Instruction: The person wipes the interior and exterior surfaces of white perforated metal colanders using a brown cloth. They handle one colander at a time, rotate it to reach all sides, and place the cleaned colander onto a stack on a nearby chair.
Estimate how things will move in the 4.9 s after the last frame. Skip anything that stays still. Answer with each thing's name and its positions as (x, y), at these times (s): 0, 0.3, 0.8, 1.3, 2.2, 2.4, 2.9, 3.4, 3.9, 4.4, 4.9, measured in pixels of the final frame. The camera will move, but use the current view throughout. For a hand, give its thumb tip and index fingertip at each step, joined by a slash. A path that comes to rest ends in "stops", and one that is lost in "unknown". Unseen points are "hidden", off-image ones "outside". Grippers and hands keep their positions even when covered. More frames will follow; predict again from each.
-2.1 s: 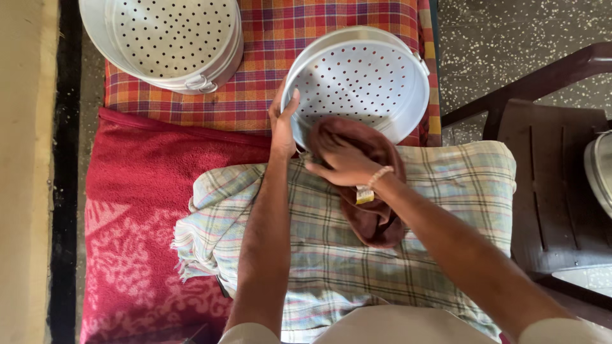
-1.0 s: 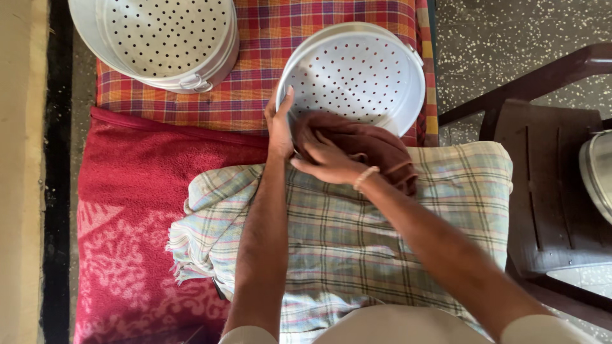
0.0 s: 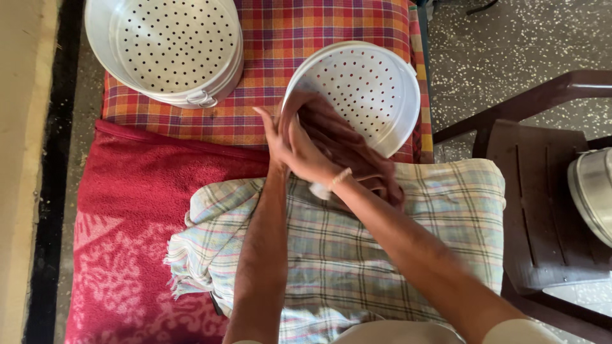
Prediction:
perforated metal colander: (352, 98) (346, 100) (350, 109) (339, 96) (349, 80) (351, 83) (346, 95) (348, 91) (341, 90) (343, 99) (343, 90)
brown cloth: (339, 145) (337, 153) (390, 156) (354, 160) (382, 150) (379, 154) (371, 152) (372, 146) (378, 146) (384, 151) (387, 164)
left hand: (258, 111)/(291, 95) (270, 106)/(292, 94) (308, 106)/(296, 82) (301, 104)/(287, 76) (314, 123)/(286, 93) (316, 120)/(299, 106) (291, 113)/(286, 103) (291, 116)/(286, 106) (289, 117)/(282, 106) (313, 135)/(282, 113) (286, 124)/(281, 120)
right hand: (274, 144)/(266, 115) (281, 170)/(284, 129) (349, 180)/(355, 154) (279, 166)/(280, 132) (335, 155)/(329, 137) (318, 152)/(313, 138) (328, 173)/(330, 154) (297, 163)/(297, 137) (327, 171)/(317, 149) (324, 165)/(311, 151) (327, 172)/(311, 158)

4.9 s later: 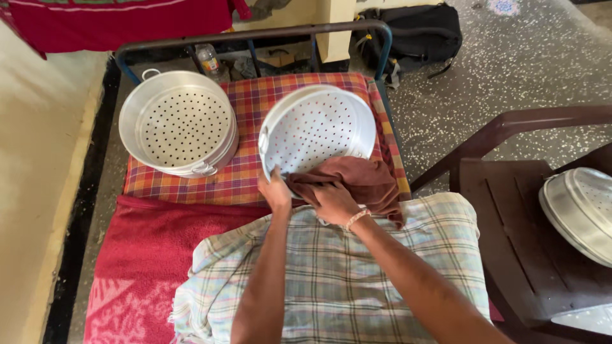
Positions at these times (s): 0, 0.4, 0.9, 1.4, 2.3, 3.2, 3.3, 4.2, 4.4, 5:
perforated metal colander: (318, 136) (315, 156) (317, 154) (313, 145) (320, 141) (322, 135) (318, 133) (315, 132) (313, 134) (320, 135)
brown cloth: (354, 183) (355, 196) (348, 198) (346, 192) (345, 181) (358, 169) (349, 174) (335, 181) (338, 181) (353, 174)
left hand: (275, 166)/(271, 165) (274, 181)/(274, 184) (290, 183)/(276, 176) (279, 179)/(269, 169) (286, 167)/(275, 157) (291, 151)/(279, 137) (285, 150)/(273, 137) (278, 151)/(263, 138) (277, 155)/(264, 136) (281, 157)/(270, 130)
right hand: (307, 196)/(293, 185) (300, 219)/(288, 203) (301, 221)/(289, 203) (294, 218)/(283, 190) (292, 201)/(286, 182) (319, 190)/(309, 180) (305, 195)/(293, 180) (296, 197)/(292, 192) (299, 205)/(291, 190) (320, 202)/(306, 186)

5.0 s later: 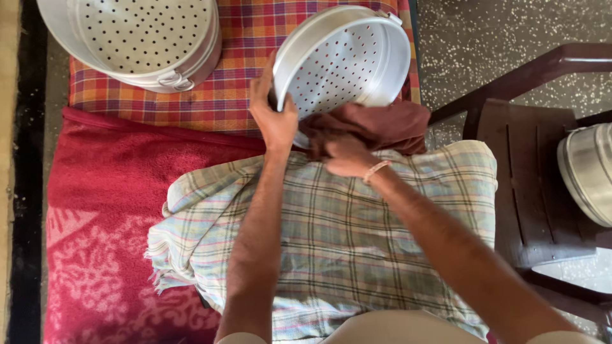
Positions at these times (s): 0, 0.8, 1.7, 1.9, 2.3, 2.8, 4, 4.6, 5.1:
perforated metal colander: (341, 71) (333, 74) (345, 61) (327, 62) (322, 74) (341, 78) (329, 67) (324, 44) (312, 66)
brown cloth: (371, 127) (379, 123) (363, 131) (360, 131) (390, 83) (412, 91) (379, 87) (348, 86) (343, 74)
left hand: (283, 96)/(273, 55) (293, 94)/(258, 51) (295, 84)/(272, 60) (280, 79)/(260, 62) (275, 82)/(259, 67) (275, 89)/(294, 97) (323, 77)/(337, 100) (268, 68)/(316, 54) (303, 83)/(320, 102)
right hand: (326, 158)/(309, 136) (342, 147)/(340, 137) (302, 119)/(288, 111) (307, 146)/(300, 130) (371, 100)/(367, 83) (403, 110)/(404, 73) (335, 111)/(335, 88) (309, 114)/(307, 94) outside

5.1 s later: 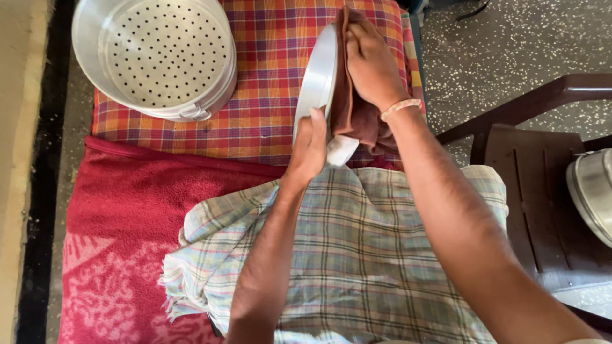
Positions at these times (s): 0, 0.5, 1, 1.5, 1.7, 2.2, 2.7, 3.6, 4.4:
perforated metal colander: (325, 91) (334, 86) (331, 78) (327, 93) (326, 89) (334, 84) (334, 79) (332, 87) (317, 88)
brown cloth: (356, 100) (370, 109) (359, 103) (345, 82) (340, 89) (364, 105) (358, 126) (365, 105) (341, 90)
left hand: (316, 108)/(332, 124) (317, 108)/(347, 93) (296, 114)/(326, 80) (315, 115)/(346, 113) (317, 119)/(338, 127) (304, 112)/(342, 96) (297, 105)/(333, 87) (312, 125)/(350, 103) (308, 122)/(339, 91)
right hand: (347, 30)/(338, 27) (330, 141)/(345, 106) (329, 127)/(332, 96) (342, 26)/(330, 22) (346, 48)/(347, 22) (327, 141)/(334, 102) (325, 163)/(326, 129) (333, 135)/(350, 99) (329, 70)/(324, 40)

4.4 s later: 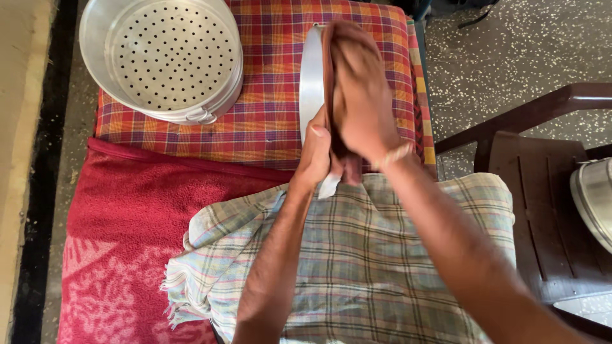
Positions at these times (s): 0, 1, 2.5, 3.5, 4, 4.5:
perforated metal colander: (323, 94) (335, 89) (345, 116) (333, 83) (337, 85) (345, 86)
brown cloth: (348, 96) (366, 135) (383, 149) (355, 115) (360, 131) (368, 128)
left hand: (316, 126)/(343, 96) (324, 112)/(347, 113) (338, 97)/(362, 111) (320, 102)/(351, 105) (335, 105)/(361, 108) (331, 103)/(363, 114)
right hand: (336, 76)/(332, 46) (334, 168)/(350, 133) (369, 171)/(373, 144) (345, 96)/(352, 75) (349, 88)/(358, 96) (354, 135)/(356, 135)

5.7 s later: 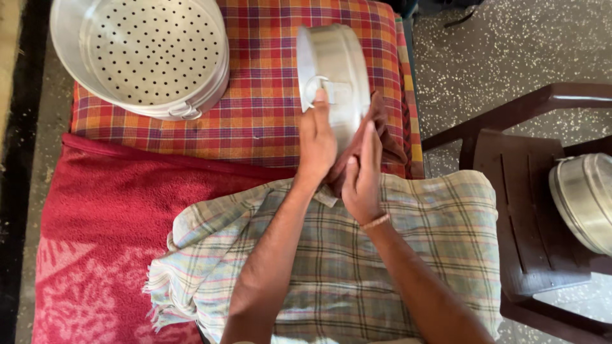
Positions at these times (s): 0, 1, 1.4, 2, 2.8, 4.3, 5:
perforated metal colander: (334, 94) (335, 87) (330, 103) (336, 121) (338, 97) (329, 105) (340, 97)
brown cloth: (368, 141) (372, 97) (363, 103) (354, 139) (372, 139) (357, 110) (367, 114)
left hand: (321, 93)/(326, 126) (336, 124)/(337, 142) (327, 156)/(334, 177) (306, 147)/(326, 143) (296, 95)/(330, 74) (325, 150)/(346, 101) (318, 142)/(346, 103)
right hand: (355, 151)/(370, 120) (355, 125)/(354, 90) (347, 109)/(341, 77) (345, 60)/(340, 59) (341, 184)/(335, 152) (347, 88)/(348, 57) (338, 160)/(351, 121)

